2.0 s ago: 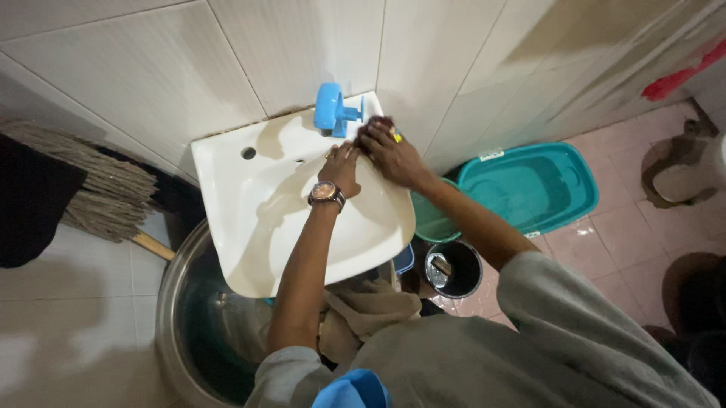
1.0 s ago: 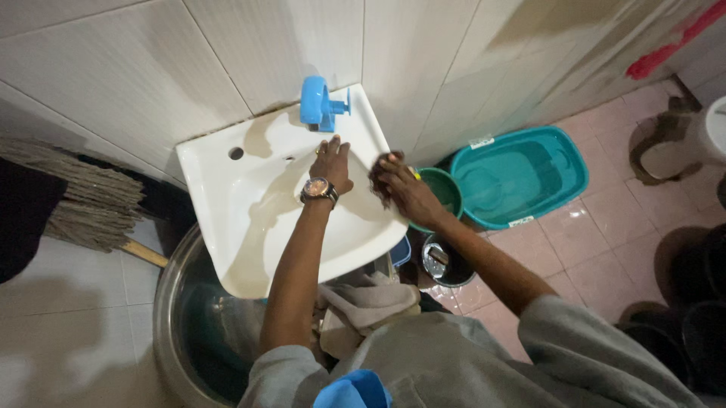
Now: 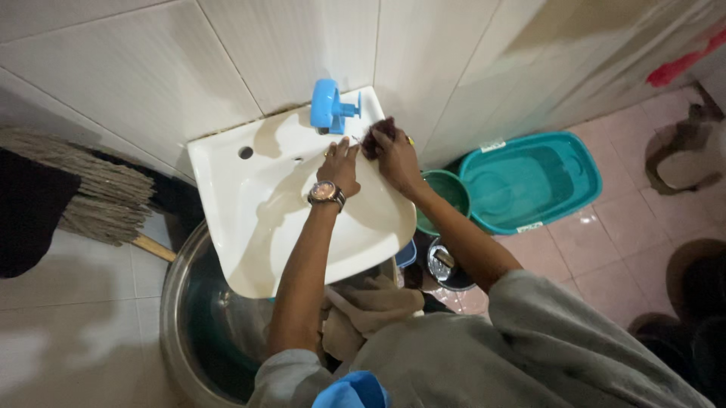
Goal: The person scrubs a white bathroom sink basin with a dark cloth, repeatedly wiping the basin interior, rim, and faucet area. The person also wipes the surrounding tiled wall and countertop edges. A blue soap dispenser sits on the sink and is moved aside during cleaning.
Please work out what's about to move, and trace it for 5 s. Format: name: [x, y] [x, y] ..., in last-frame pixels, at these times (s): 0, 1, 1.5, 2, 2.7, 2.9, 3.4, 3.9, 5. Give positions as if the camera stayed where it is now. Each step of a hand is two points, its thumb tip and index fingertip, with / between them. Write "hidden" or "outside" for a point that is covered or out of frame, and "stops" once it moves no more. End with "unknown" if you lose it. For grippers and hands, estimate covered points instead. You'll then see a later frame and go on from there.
dark maroon scrubbing cloth: [378, 136] [383, 156] [363, 111] [378, 161] [405, 221] [387, 178] [366, 111] [381, 158] [396, 182]
right hand: [379, 149]/[375, 129] [382, 167]/[376, 148] [353, 134]/[352, 115] [385, 180]/[374, 157] [408, 236]/[400, 223] [389, 195]/[377, 177] [361, 137]/[359, 111] [385, 178]/[380, 153] [395, 211]/[387, 194]

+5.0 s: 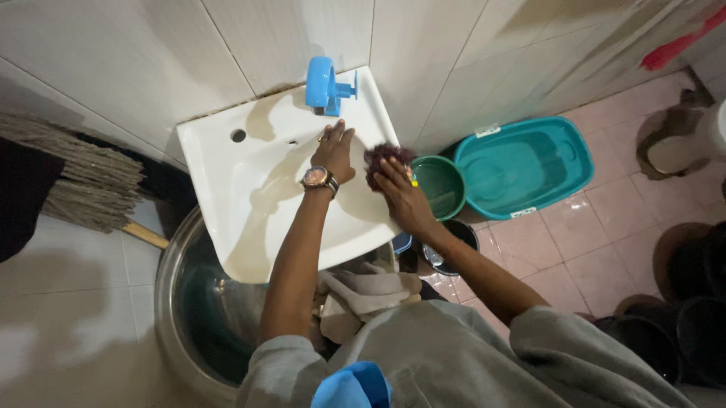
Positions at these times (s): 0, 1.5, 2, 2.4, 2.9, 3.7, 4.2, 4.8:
dark maroon scrubbing cloth: [386, 163] [392, 196] [362, 117] [357, 97] [370, 140] [392, 172] [360, 95] [375, 135]
left hand: [346, 170]/[351, 130] [342, 172]/[348, 130] [344, 177]/[341, 131] [338, 168]/[335, 128] [337, 165]/[339, 133] [341, 171]/[341, 135] [342, 173]/[340, 141] [342, 168]/[341, 149]
right hand: [384, 193]/[376, 176] [399, 221]/[391, 202] [365, 141]/[355, 120] [345, 125]/[341, 105] [366, 160]/[364, 153] [400, 182]/[392, 167] [364, 119]/[356, 97] [385, 159]/[369, 140]

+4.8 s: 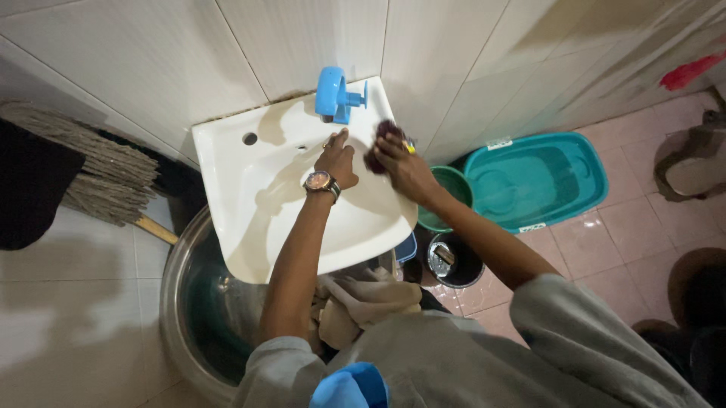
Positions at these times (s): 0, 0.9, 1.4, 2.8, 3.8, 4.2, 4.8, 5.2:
dark maroon scrubbing cloth: [383, 144] [370, 106] [367, 103] [347, 131] [338, 134] [346, 137] [366, 100] [361, 124]
left hand: [349, 175]/[349, 156] [344, 175]/[354, 161] [335, 173]/[346, 157] [323, 174]/[327, 166] [322, 170]/[324, 165] [321, 167]/[319, 163] stops
right hand: [392, 168]/[377, 148] [357, 136]/[361, 110] [365, 127]/[357, 108] [353, 150]/[341, 132] [349, 154]/[330, 131] [355, 157]/[339, 144] [354, 121]/[358, 114] [361, 142]/[358, 135]

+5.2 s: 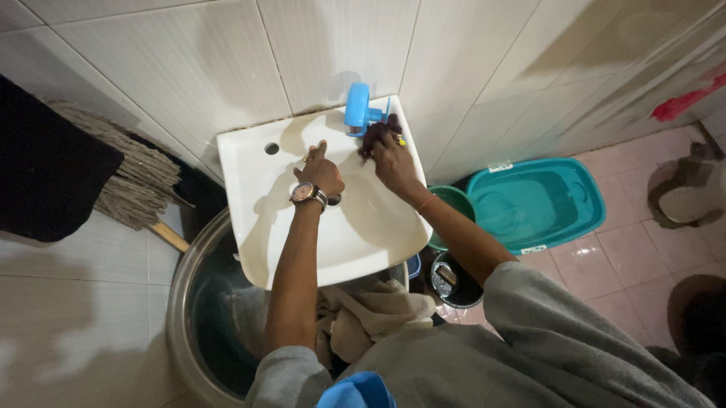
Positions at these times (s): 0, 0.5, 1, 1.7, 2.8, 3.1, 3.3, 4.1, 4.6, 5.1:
dark maroon scrubbing cloth: [378, 137] [340, 140] [339, 129] [338, 127] [306, 139] [269, 152] [281, 149] [235, 204] [228, 160] [245, 224]
left hand: [335, 180]/[332, 177] [341, 184]/[331, 154] [334, 185]/[335, 164] [332, 188]/[337, 186] [283, 213]/[288, 198] [259, 225]/[246, 193] [259, 230]/[245, 195] [237, 217]/[209, 193] [243, 221]/[213, 193] [223, 206]/[213, 191]
right hand: [377, 155]/[375, 148] [339, 165]/[334, 149] [335, 166]/[334, 142] [337, 171]/[337, 145] [299, 153]/[296, 138] [278, 173]/[260, 152] [288, 173]/[272, 151] [253, 232]/[233, 218] [234, 185]/[219, 163] [250, 252]/[239, 241]

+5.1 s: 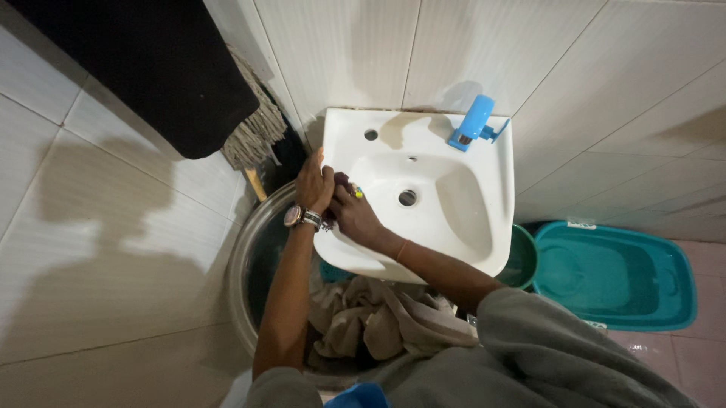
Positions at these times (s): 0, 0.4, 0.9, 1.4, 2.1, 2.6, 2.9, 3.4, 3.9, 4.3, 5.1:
dark maroon scrubbing cloth: [339, 189] [345, 139] [341, 191] [344, 137] [330, 230] [340, 189] [346, 135] [340, 194] [347, 185] [357, 141] [352, 151]
right hand: [333, 217]/[328, 202] [342, 155]/[341, 137] [333, 210]/[328, 202] [340, 160]/[337, 139] [329, 255]/[320, 241] [337, 214]/[328, 201] [342, 156]/[338, 141] [331, 216]/[327, 209] [342, 193]/[335, 191] [362, 147]/[357, 140] [357, 142]/[353, 128]

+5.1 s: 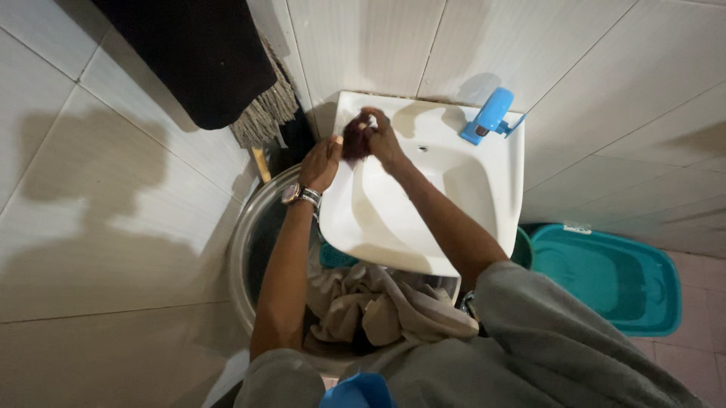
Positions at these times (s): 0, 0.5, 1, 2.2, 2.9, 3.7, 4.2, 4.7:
dark maroon scrubbing cloth: [356, 138] [341, 169] [342, 124] [348, 119] [332, 174] [337, 237] [326, 180] [341, 121]
left hand: [338, 140]/[334, 138] [332, 140]/[334, 148] [339, 147]/[327, 136] [329, 211]/[332, 203] [329, 213]/[336, 193] [310, 220]/[313, 214] [320, 216]/[312, 191] [324, 216]/[318, 192]
right hand: [362, 129]/[359, 115] [350, 190]/[332, 167] [344, 141]/[336, 118] [357, 130]/[338, 114] [345, 193]/[321, 184] [348, 256]/[329, 251] [330, 198]/[318, 178] [349, 136]/[336, 112]

